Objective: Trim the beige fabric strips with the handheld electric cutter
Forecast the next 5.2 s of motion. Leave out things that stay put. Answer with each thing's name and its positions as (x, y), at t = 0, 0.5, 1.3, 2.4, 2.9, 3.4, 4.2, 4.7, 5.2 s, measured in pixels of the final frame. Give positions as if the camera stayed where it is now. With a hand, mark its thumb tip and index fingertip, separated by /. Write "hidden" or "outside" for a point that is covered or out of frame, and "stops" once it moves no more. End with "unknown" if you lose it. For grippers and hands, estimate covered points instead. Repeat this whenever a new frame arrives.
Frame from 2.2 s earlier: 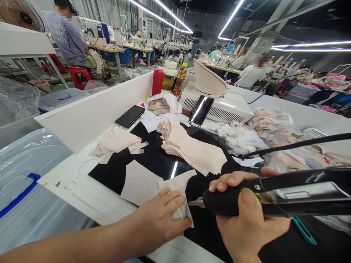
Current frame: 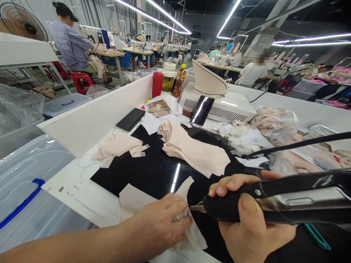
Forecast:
black handheld electric cutter: (285, 199) (295, 207) (300, 216) (289, 205) (273, 191) (259, 181) (253, 172) (252, 167) (253, 165)
beige fabric piece: (165, 212) (168, 223) (166, 224) (167, 227) (167, 227) (166, 225) (165, 224) stops
left hand: (188, 228)/(191, 218) (181, 192)/(187, 197) (176, 201)/(179, 198) (172, 222)/(183, 211) (171, 221)/(182, 211) (172, 221)/(183, 211) (172, 224)/(184, 211) (172, 224)/(184, 210) (172, 218)/(185, 205)
right hand: (238, 187)/(263, 174) (242, 195)/(265, 180) (247, 204)/(270, 188) (243, 197)/(264, 181) (233, 183)/(256, 173) (223, 174)/(250, 166) (219, 167)/(243, 162) (218, 162)/(241, 157) (220, 161)/(241, 161)

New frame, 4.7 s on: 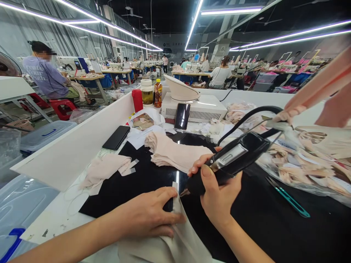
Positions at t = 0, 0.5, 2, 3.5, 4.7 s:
black handheld electric cutter: (229, 161) (229, 159) (300, 163) stops
beige fabric piece: (167, 240) (167, 239) (192, 210) (178, 154) (181, 154)
left hand: (175, 239)/(185, 220) (174, 232)/(184, 214) (156, 166)/(162, 173) (145, 143)/(147, 140) (115, 153)/(115, 159)
right hand: (199, 163)/(216, 155) (200, 163)/(217, 158) (187, 191)/(186, 194) (192, 155)/(189, 150) (170, 186)/(166, 185)

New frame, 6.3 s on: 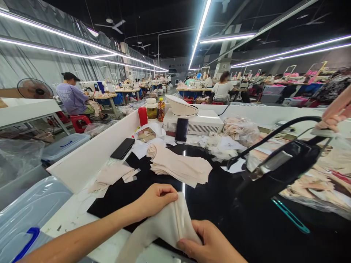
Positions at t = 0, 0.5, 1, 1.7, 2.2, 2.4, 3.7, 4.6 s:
black handheld electric cutter: (274, 169) (274, 169) (285, 175) (223, 160) (218, 159) stops
beige fabric piece: (167, 223) (190, 235) (195, 247) (183, 243) (179, 241) (178, 241) (173, 238) (173, 240)
left hand: (180, 195)/(176, 204) (193, 231)/(194, 224) (206, 244)/(204, 228) (214, 255)/(206, 227) (213, 252)/(205, 227) (212, 252)/(205, 227) (209, 250)/(203, 227) (209, 253)/(202, 228)

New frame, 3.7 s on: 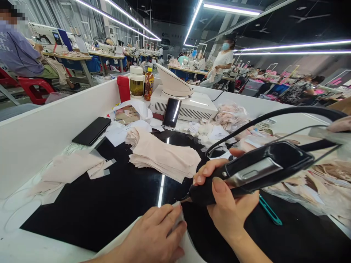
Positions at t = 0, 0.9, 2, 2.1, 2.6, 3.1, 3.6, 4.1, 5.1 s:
black handheld electric cutter: (250, 173) (247, 173) (245, 180) (251, 180) hidden hidden hidden hidden hidden
beige fabric piece: (151, 237) (150, 238) (150, 240) (150, 241) (149, 219) (134, 217) stops
left hand: (188, 246)/(184, 223) (187, 247)/(183, 222) (185, 249)/(182, 223) (185, 247)/(182, 223) (160, 208)/(166, 198) (191, 254)/(190, 235) (190, 258)/(186, 233) (190, 259)/(187, 232) (186, 250)/(186, 231)
right hand: (211, 173)/(230, 155) (210, 170)/(229, 153) (207, 176)/(227, 157) (212, 176)/(231, 156) (256, 206)/(276, 175) (254, 215)/(275, 186) (253, 214)/(272, 185) (251, 212)/(271, 187) (253, 220)/(274, 190)

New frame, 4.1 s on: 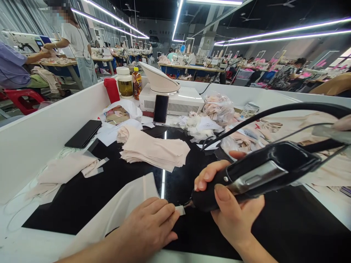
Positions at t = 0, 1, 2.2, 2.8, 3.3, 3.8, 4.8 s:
black handheld electric cutter: (254, 176) (258, 184) (230, 170) (242, 176) (243, 176) (235, 185) (250, 187)
left hand: (181, 234)/(179, 213) (177, 228)/(178, 213) (167, 220)/(172, 212) (166, 219)/(171, 214) stops
right hand: (214, 181)/(231, 160) (215, 186)/(232, 161) (196, 176)/(212, 154) (205, 176)/(224, 154) (206, 177)/(224, 156) (197, 186)/(212, 162) (208, 187)/(225, 163)

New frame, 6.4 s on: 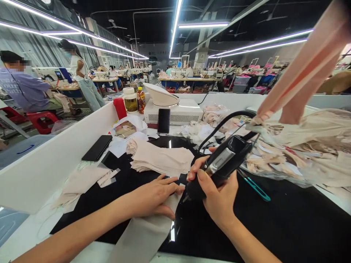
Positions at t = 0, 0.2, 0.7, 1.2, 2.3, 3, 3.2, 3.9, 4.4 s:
black handheld electric cutter: (219, 164) (215, 162) (209, 160) (209, 162) (208, 177) (220, 168) (219, 172) (226, 182) (195, 151)
beige fabric piece: (151, 228) (148, 227) (147, 229) (145, 231) (143, 235) (145, 228) (144, 231) (154, 230) (157, 225)
left hand: (174, 221)/(184, 194) (172, 220)/(181, 194) (171, 223)/(179, 194) (167, 225)/(181, 190) (168, 221)/(183, 194) (154, 223)/(159, 228) (151, 214)/(160, 214) (155, 204)/(161, 198) (159, 206)/(162, 200)
right hand: (195, 167)/(211, 153) (193, 165)/(207, 155) (186, 164)/(199, 159) (185, 167)/(198, 160) (179, 183)/(195, 167) (193, 174)/(206, 156) (191, 178)/(203, 159) (201, 185)/(214, 166) (172, 157)/(187, 144)

